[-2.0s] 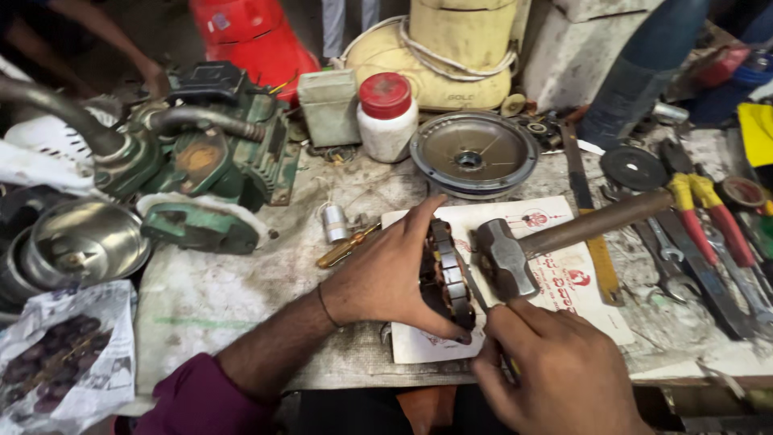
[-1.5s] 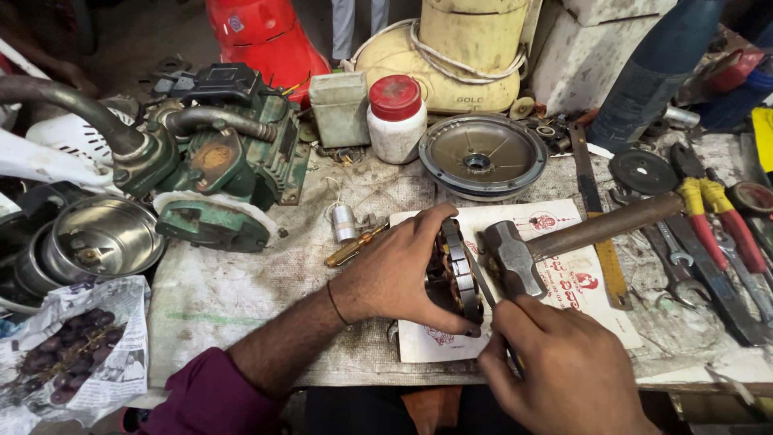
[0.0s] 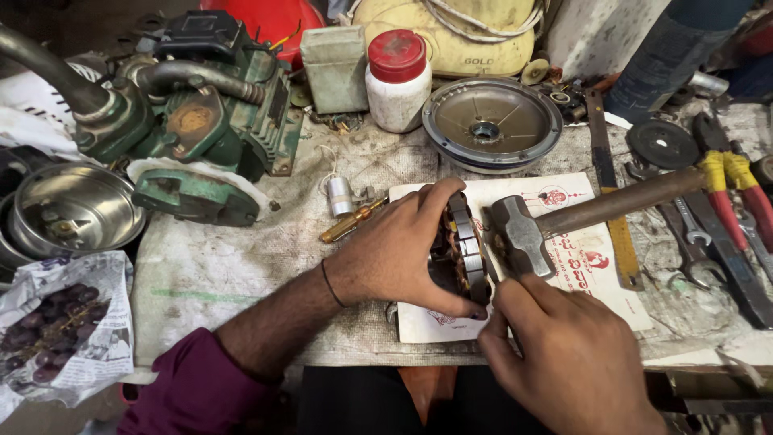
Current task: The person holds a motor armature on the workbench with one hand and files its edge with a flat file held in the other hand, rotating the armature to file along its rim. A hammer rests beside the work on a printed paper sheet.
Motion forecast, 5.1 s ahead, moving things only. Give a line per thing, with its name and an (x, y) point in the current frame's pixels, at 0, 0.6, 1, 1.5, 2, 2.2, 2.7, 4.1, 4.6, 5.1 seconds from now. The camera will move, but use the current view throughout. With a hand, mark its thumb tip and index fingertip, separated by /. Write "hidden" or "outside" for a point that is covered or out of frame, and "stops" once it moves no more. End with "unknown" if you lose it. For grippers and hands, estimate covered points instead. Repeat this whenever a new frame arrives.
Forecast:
motor armature with copper windings: (464, 248) (471, 246) (477, 240) (482, 238) (503, 225) (501, 227) (495, 229) (492, 231) (494, 225) (483, 228)
flat metal file: (493, 273) (506, 293) (509, 272) (513, 278) (526, 255) (524, 248) (543, 260) (525, 270) (528, 266) (519, 272)
left hand: (471, 316)/(458, 180) (478, 311)/(464, 176) (486, 307)/(474, 169) (490, 304)/(475, 166) (504, 288)/(496, 161) (508, 293)/(499, 152) (499, 292)/(491, 157) (500, 299)/(489, 152) (498, 294)/(489, 152) (487, 294)/(485, 153)
right hand: (494, 332)/(517, 319) (506, 337)/(526, 327) (505, 333)/(531, 317) (511, 339)/(536, 320) (526, 318)/(545, 299) (525, 312)/(545, 294) (539, 318)/(562, 303) (527, 328)/(551, 315) (526, 317)/(551, 309) (522, 330)/(543, 316)

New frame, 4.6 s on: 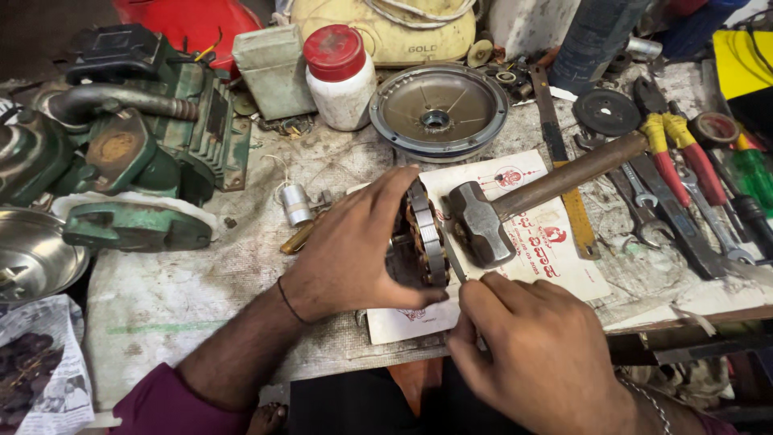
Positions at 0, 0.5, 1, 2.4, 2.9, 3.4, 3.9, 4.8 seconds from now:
right hand: (463, 320)/(482, 311) (463, 333)/(478, 318) (471, 337)/(484, 317) (463, 338)/(476, 316) (459, 337)/(473, 316) (453, 330)/(472, 314) (460, 324)/(476, 306) (460, 315)/(477, 300)

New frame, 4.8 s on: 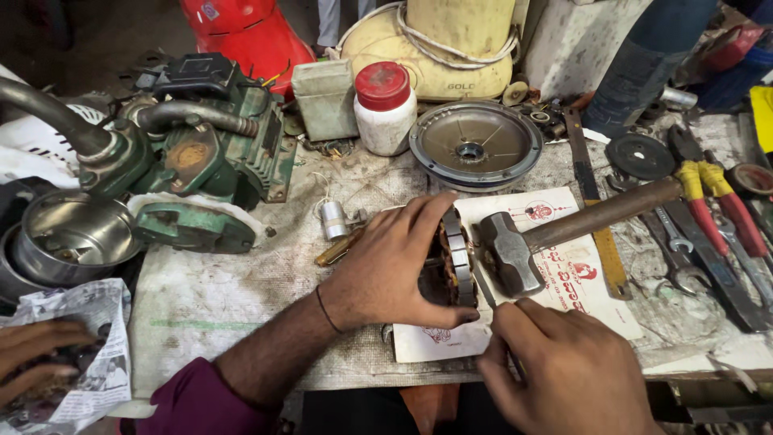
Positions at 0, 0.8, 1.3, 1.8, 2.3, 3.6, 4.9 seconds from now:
left hand: (462, 321)/(451, 192) (461, 331)/(440, 196) (459, 332)/(438, 197) (461, 332)/(439, 198) (463, 325)/(443, 192) (455, 325)/(433, 190) (457, 318)/(442, 192)

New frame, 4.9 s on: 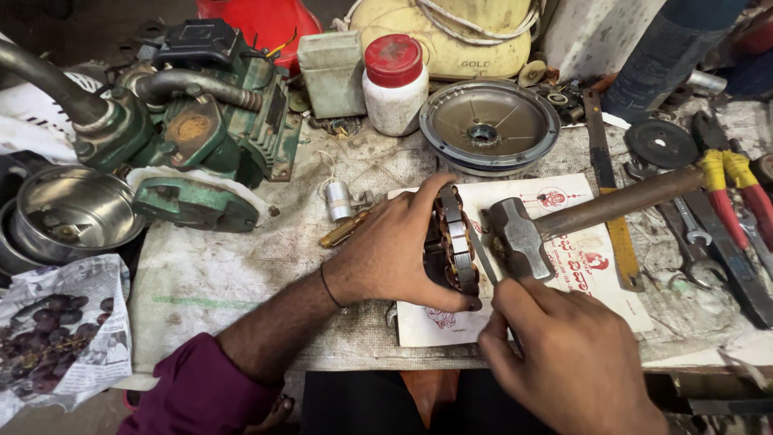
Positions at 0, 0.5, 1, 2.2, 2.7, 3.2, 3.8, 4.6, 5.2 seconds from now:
flat metal file: (490, 273) (488, 279) (492, 275) (495, 299) (494, 280) (494, 270) (501, 290) (501, 298) (497, 292)

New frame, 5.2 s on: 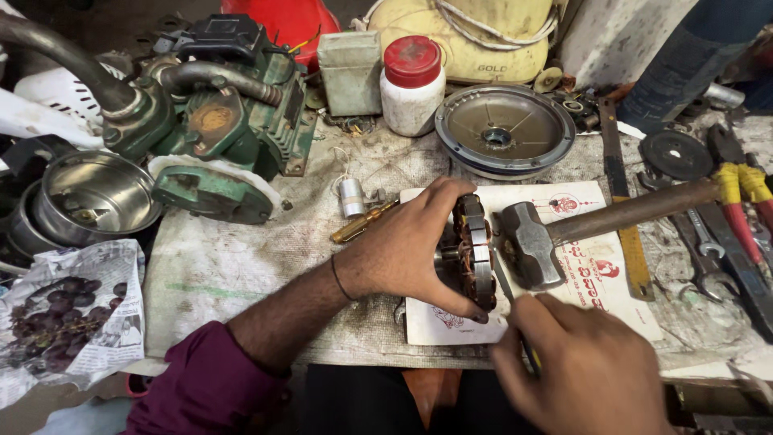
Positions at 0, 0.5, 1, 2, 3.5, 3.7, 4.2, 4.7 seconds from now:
flat metal file: (507, 290) (509, 292) (509, 284) (510, 271) (508, 304) (507, 299) stops
right hand: (503, 338)/(525, 328) (505, 335)/(526, 324) (504, 335)/(530, 325) (506, 325)/(531, 314) (502, 353)/(527, 338) (503, 351)/(528, 343) (504, 351)/(529, 338) (506, 349)/(532, 337)

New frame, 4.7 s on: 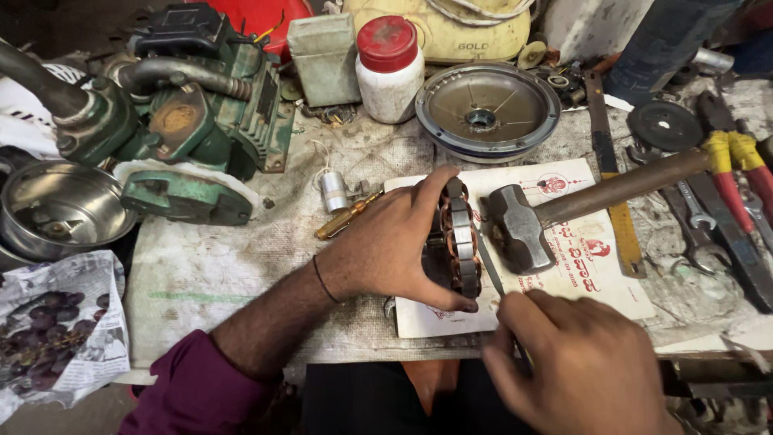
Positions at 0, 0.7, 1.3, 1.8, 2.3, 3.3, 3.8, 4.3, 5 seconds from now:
left hand: (466, 308)/(452, 163) (467, 311)/(452, 165) (467, 309)/(451, 165) (470, 309)/(452, 165) (467, 309)/(452, 165) (459, 306)/(448, 173) (466, 310)/(452, 176) (471, 299)/(465, 167) (475, 292)/(462, 164)
right hand: (496, 342)/(522, 328) (496, 343)/(522, 330) (497, 338)/(520, 331) (495, 339)/(521, 332) (492, 337)/(520, 327) (498, 355)/(523, 340) (502, 365)/(529, 357) (502, 355)/(526, 342) (501, 336)/(523, 325)

